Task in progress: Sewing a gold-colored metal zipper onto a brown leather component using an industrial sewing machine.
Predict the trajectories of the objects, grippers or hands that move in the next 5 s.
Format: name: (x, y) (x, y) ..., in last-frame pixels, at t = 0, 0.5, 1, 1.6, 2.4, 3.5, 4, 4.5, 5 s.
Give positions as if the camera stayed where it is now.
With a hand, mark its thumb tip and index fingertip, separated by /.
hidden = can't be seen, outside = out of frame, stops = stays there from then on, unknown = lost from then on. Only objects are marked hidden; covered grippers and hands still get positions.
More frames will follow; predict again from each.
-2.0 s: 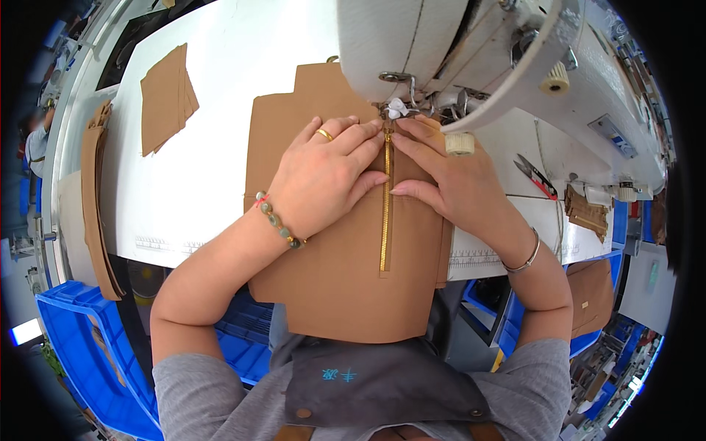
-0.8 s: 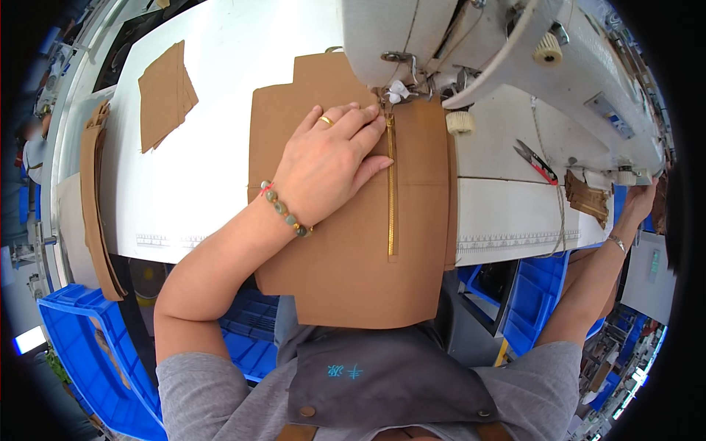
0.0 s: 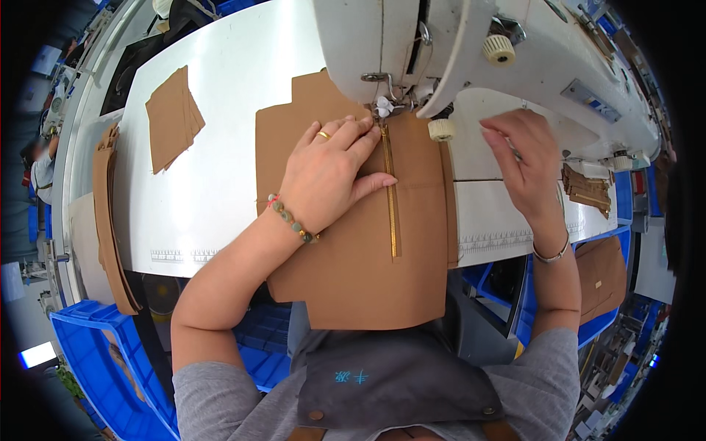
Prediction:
brown leather panel with gold zipper: (355, 196) (354, 195) (354, 197) (353, 198) (353, 201) (353, 195) (353, 189) (352, 185) (355, 182)
left hand: (387, 178)/(374, 128) (387, 179)/(374, 129) (386, 179)/(372, 129) (385, 182)/(372, 133) (381, 186)/(376, 148) (385, 192)/(373, 133) (385, 185)/(372, 128) (383, 182)/(369, 130) (372, 295)/(388, 240)
right hand: (490, 128)/(491, 119) (460, 93)/(445, 89) (456, 90)/(442, 88) (443, 107)/(433, 102) (392, 169)/(386, 145) (393, 163)/(392, 140) (393, 159)/(392, 135) (399, 141)/(391, 122) (458, 226)/(460, 218)

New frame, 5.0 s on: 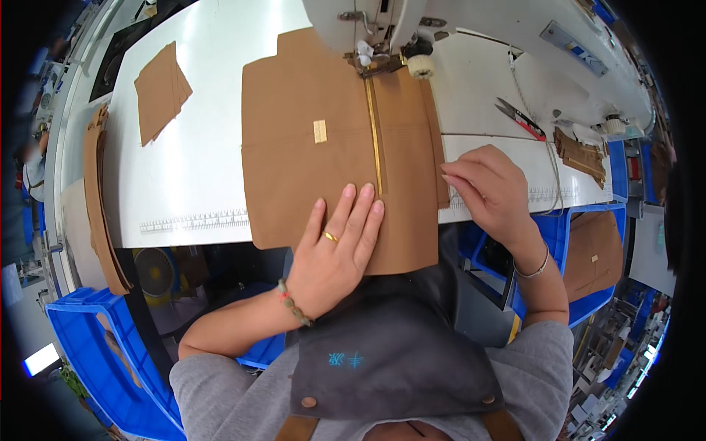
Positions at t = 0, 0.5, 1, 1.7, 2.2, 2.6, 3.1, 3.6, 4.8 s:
left hand: (362, 257)/(377, 195) (325, 180)/(329, 180) (320, 181)/(321, 182) (354, 243)/(375, 206) (358, 243)/(376, 206) (361, 247)/(377, 206) (378, 258)/(374, 210) (362, 215)/(372, 168) (369, 210)/(368, 134)
right hand: (449, 181)/(450, 172) (393, 219)/(389, 200) (403, 218)/(392, 200) (405, 240)/(400, 212) (411, 238)/(396, 214) (411, 241)/(396, 220) (422, 220)/(426, 204) (393, 239)/(390, 215) (396, 221)/(388, 148)

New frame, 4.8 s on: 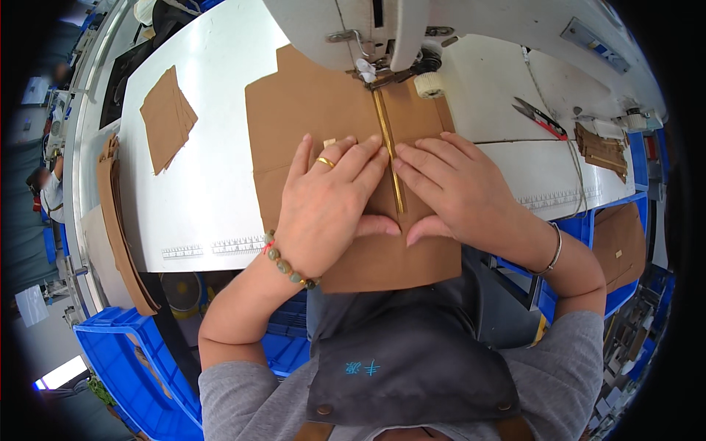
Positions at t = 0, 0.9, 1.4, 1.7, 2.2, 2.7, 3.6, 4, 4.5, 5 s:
brown leather panel with gold zipper: (352, 155) (347, 112) (343, 105) (342, 96) (341, 86) (338, 83) (327, 60) stops
left hand: (388, 228)/(381, 149) (380, 168)/(368, 99) (379, 171)/(370, 129) (378, 158)/(367, 117) (380, 173)/(374, 134) (387, 189)/(379, 136) (383, 151)/(374, 103) (384, 156)/(374, 105) (383, 150)/(370, 99) (381, 146)/(369, 96)
right hand: (416, 237)/(403, 163) (402, 191)/(393, 132) (403, 190)/(394, 140) (399, 181)/(393, 130) (402, 175)/(397, 136) (410, 185)/(397, 136) (433, 96)/(410, 74) (400, 155)/(390, 109) (397, 148)/(385, 103) (397, 145)/(385, 100)

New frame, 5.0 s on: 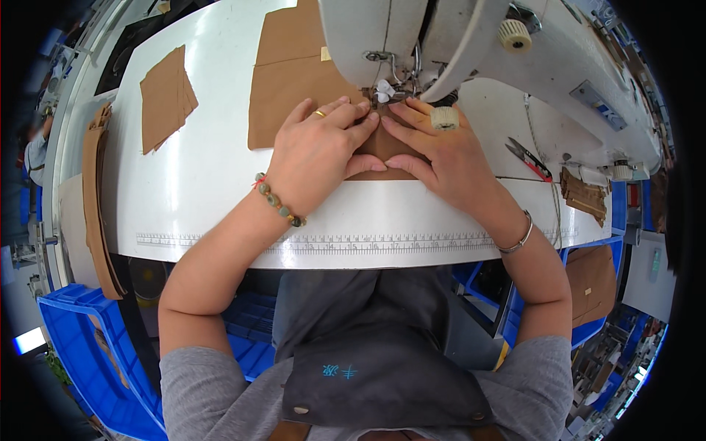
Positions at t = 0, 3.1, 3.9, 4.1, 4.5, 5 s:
brown leather panel with gold zipper: (339, 66) (456, 117) (468, 124) (451, 114) (452, 111) (424, 111)
left hand: (376, 164)/(373, 114) (398, 142)/(414, 118) (378, 167)/(412, 138) (362, 163)/(382, 133) (344, 116)/(368, 115) (349, 201)/(371, 177)
right hand: (391, 165)/(387, 120) (660, 147)/(656, 146) (477, 158)/(487, 131) (506, 205)/(516, 186) (434, 161)/(437, 130) (396, 163)/(390, 131)

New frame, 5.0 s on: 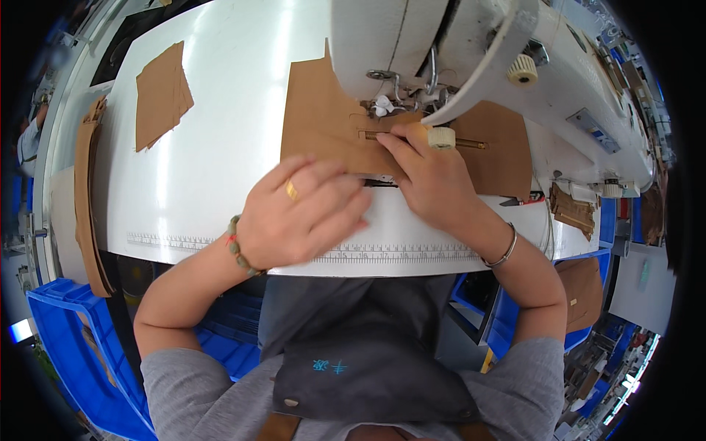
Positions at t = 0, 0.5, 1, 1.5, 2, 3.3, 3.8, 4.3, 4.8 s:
left hand: (341, 210)/(364, 188) (340, 104)/(346, 85) (361, 78)/(364, 65) (286, 45)/(280, 29) (364, 173)/(369, 135) (378, 158)/(378, 125) (382, 158)/(378, 128) (382, 160)/(378, 130) (377, 163)/(378, 129)
right hand: (389, 173)/(384, 141) (395, 149)/(390, 135) (396, 152)/(390, 139) (376, 191)/(384, 141) (400, 204)/(395, 136) (658, 184)/(653, 172) (660, 160)/(650, 159) (655, 184)/(650, 170) (649, 208)/(646, 192)

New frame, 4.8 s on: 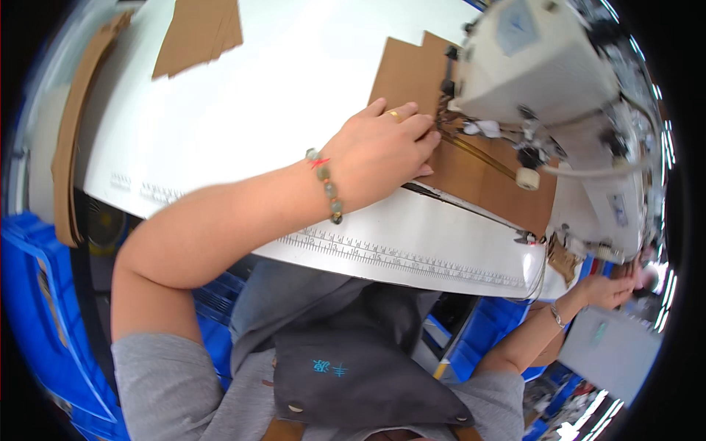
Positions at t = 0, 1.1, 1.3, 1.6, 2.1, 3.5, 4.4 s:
brown leather panel with gold zipper: (483, 146) (484, 151) (486, 150) (486, 151) (489, 149) (488, 147) (429, 216)
left hand: (421, 171)/(431, 139) (406, 166)/(419, 136) (406, 164)/(419, 135) (407, 166)/(418, 136) (408, 162)/(417, 132) (409, 156)/(412, 128) (392, 149)/(403, 115)
right hand: (628, 276)/(628, 261) (440, 161)/(438, 147) (443, 161)/(439, 145) (444, 162)/(438, 138) (444, 159)/(439, 132) (448, 157)/(443, 137) (417, 192)/(430, 150)

